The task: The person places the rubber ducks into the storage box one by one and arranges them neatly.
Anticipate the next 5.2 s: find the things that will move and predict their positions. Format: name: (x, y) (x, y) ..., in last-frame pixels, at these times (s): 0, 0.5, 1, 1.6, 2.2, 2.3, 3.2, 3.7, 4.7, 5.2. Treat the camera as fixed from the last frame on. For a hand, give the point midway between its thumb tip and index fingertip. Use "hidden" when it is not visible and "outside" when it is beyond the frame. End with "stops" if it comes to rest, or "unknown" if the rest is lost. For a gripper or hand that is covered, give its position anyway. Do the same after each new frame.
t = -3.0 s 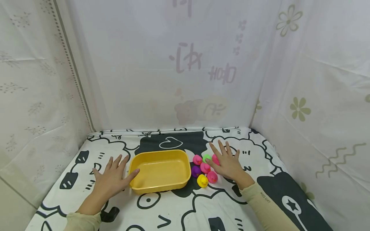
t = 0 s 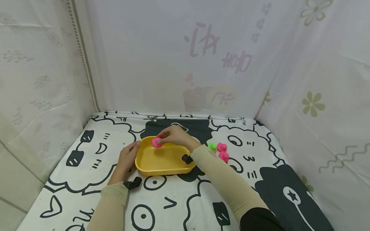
pink rubber duck: (157, 142) (152, 151) stops
right hand: (152, 141) (144, 149) (142, 150) (143, 149) (155, 140) (162, 138) (208, 145) stops

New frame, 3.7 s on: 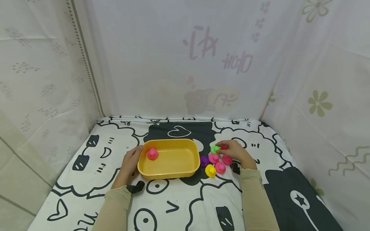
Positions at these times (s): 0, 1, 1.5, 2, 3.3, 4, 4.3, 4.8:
green rubber duck: (215, 150) (214, 149) (213, 148) (212, 145) (178, 145) (164, 149) (163, 153) (163, 153)
right hand: (212, 150) (211, 150) (211, 148) (209, 145) (174, 145) (157, 149) (156, 153) unknown

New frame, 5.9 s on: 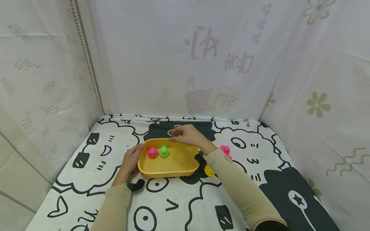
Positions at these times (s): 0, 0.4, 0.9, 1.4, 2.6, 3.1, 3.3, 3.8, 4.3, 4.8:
right hand: (165, 138) (175, 135) (190, 136) (208, 140) (221, 149) (222, 149) (222, 149) (221, 149) (221, 148) (219, 146)

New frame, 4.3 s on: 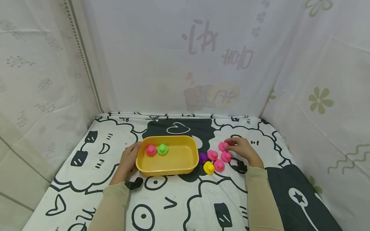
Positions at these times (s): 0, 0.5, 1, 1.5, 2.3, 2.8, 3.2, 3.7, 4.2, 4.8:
pink rubber duck: (223, 146) (221, 145) (211, 143) (196, 139) (176, 147) (175, 149) stops
right hand: (221, 145) (218, 144) (208, 142) (193, 138) (171, 145) (168, 148) (168, 149) (169, 147) (173, 144) (191, 139)

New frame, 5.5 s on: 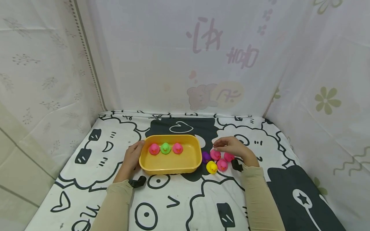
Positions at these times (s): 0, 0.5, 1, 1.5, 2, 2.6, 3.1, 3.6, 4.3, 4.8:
pink rubber duck: (215, 155) (215, 154) (215, 154) (216, 155) (216, 155) (216, 153) (215, 152) (214, 151) (212, 144) (209, 142)

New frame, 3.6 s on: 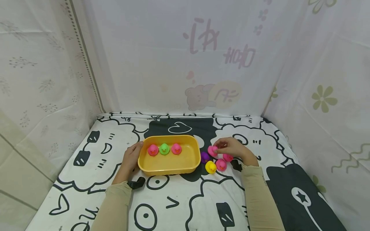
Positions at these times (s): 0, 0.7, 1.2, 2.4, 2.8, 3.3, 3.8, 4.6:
pink rubber duck: (213, 151) (211, 144) (207, 142) (187, 144) (186, 147) (187, 148) stops
right hand: (210, 151) (209, 144) (205, 142) (184, 145) (180, 147) stops

